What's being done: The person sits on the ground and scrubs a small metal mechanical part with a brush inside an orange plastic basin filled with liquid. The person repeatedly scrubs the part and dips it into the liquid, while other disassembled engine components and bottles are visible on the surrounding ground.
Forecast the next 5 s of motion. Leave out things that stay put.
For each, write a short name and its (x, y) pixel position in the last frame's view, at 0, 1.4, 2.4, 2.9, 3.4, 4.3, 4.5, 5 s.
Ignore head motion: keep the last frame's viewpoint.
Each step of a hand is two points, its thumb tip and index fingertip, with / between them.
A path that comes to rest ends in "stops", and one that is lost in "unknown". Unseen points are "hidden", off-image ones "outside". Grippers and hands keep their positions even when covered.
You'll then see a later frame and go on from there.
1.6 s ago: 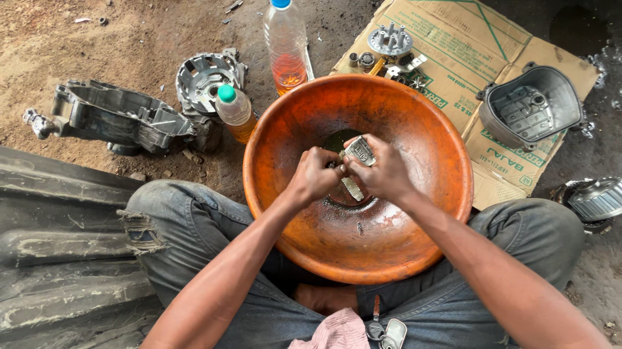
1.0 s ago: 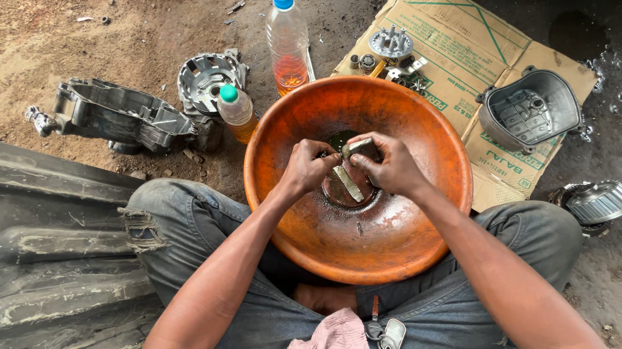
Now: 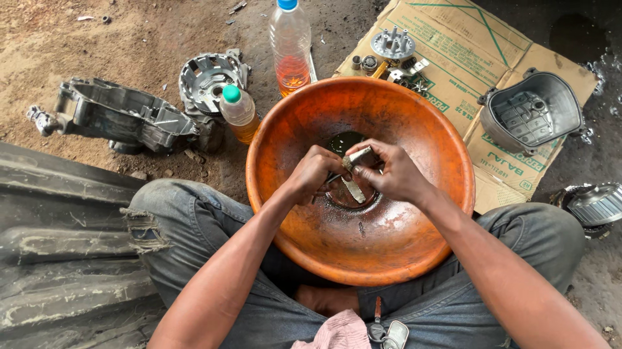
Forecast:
small scrubbing brush: (359, 156) hidden (370, 167) (350, 142) (355, 145) (337, 180) (370, 156) (363, 164)
small metal part with bolts: (335, 174) (314, 168) (338, 168) (323, 158) (318, 158) (327, 162) (331, 163) (338, 171)
left hand: (338, 171)/(348, 178) (316, 134)/(320, 146) (359, 183)/(350, 176) (329, 147)/(332, 143) (325, 138)/(334, 141) (328, 146)/(333, 146) (335, 154)/(338, 166) (340, 176)/(347, 178)
right hand: (357, 170)/(351, 154) (406, 185)/(400, 186) (357, 168)/(352, 165) (356, 143)/(344, 121) (360, 149)/(354, 138) (333, 191)/(327, 178) (366, 167)/(361, 151) (360, 178)/(354, 162)

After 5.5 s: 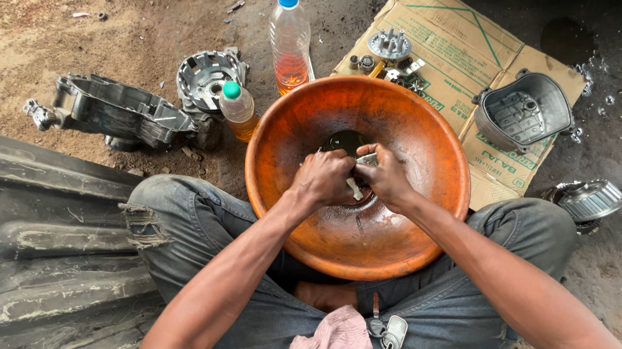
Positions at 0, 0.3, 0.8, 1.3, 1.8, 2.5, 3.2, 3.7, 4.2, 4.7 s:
small scrubbing brush: (366, 160) (362, 171) (366, 165) (365, 184) (370, 165) (369, 182) (367, 168) (376, 155) (382, 150) (388, 157)
small metal part with bolts: (342, 168) (343, 170) (346, 167) (347, 165) (347, 163) (343, 164) (339, 165) (327, 154) (325, 151) (312, 151)
left hand: (349, 188)/(344, 173) (341, 173)/(352, 178) (345, 172)/(352, 164) (367, 194)/(348, 176) (356, 173)/(351, 174) (365, 189)/(358, 175) (342, 176)/(346, 162) (339, 156)/(336, 159) (333, 152)/(338, 145) (323, 132)/(323, 135)
right hand: (357, 167)/(358, 154) (358, 178)/(360, 163) (363, 167)/(370, 157) (365, 163)/(369, 155) (364, 169)/(369, 159) (365, 167)/(370, 159) (368, 161)/(362, 156) (365, 161)/(373, 143) (373, 161)/(378, 140) (402, 170)/(381, 156)

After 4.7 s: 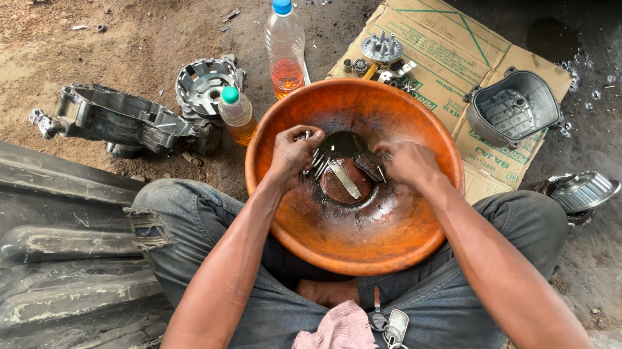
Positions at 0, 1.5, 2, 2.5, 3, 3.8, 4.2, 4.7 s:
small scrubbing brush: (386, 155) (356, 143) (358, 152) (352, 167) (347, 188) (367, 152) (360, 181) (372, 160)
small metal part with bolts: (312, 150) (331, 153) (337, 159) (333, 164) (337, 171) (343, 160) (347, 170) (347, 163)
left hand: (322, 131)/(322, 135) (337, 157)/(340, 150) (342, 167)/(344, 155) (348, 172)/(337, 179) (335, 183)/(343, 184) (345, 164)/(351, 153) (342, 178)/(351, 182) (352, 170)/(356, 169)
right hand: (400, 167)/(379, 154) (353, 158)/(348, 145) (352, 163)/(351, 144) (349, 173)/(354, 159) (353, 189)/(350, 187) (356, 160)/(360, 155) (362, 175)/(365, 164) (363, 167)/(367, 157)

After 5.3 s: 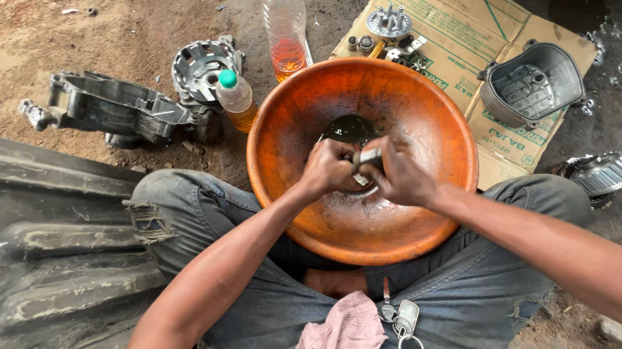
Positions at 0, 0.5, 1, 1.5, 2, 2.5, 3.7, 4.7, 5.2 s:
small scrubbing brush: (368, 156) (371, 142) (380, 170) stops
small metal part with bolts: (346, 158) (342, 150) (337, 146) (334, 146) (336, 148) (339, 147) stops
flat metal scraper blade: (360, 178) (360, 178) (360, 178) (346, 170) (386, 121) stops
left hand: (350, 167)/(357, 169) (339, 155)/(352, 144) (349, 146)/(351, 147) (352, 148)/(355, 145) (355, 153)/(359, 146) (342, 155)/(354, 144) (345, 156)/(350, 141) (344, 157)/(351, 138) (348, 158)/(358, 138)
right hand: (363, 165)/(369, 156) (367, 139)/(366, 140) (370, 180)/(379, 170) (358, 186)/(369, 179) (373, 143)/(372, 144) (365, 134)/(362, 136) stops

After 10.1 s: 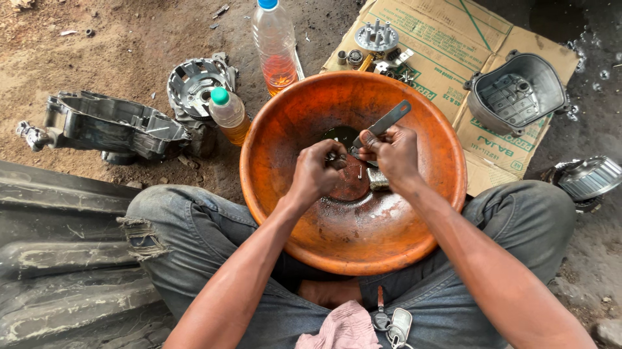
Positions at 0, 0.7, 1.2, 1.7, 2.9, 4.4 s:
small scrubbing brush: (378, 179) (368, 185) (341, 134) (344, 165) (338, 163) (383, 152)
small metal part with bolts: (333, 158) (300, 149) (307, 153) (327, 161) (325, 161) (320, 158)
flat metal scraper blade: (383, 124) (327, 180) (327, 180) (327, 180) hidden (336, 176)
left hand: (336, 166)/(343, 156) (309, 143)/(313, 139) (318, 147)/(318, 149) (329, 171)/(337, 163) (318, 173)/(331, 158) (333, 161)/(332, 155)
right hand: (365, 135)/(362, 138) (365, 195)/(374, 171) (351, 137)/(344, 120) (346, 170)/(341, 159) (340, 171)/(337, 158) (359, 178)/(355, 178)

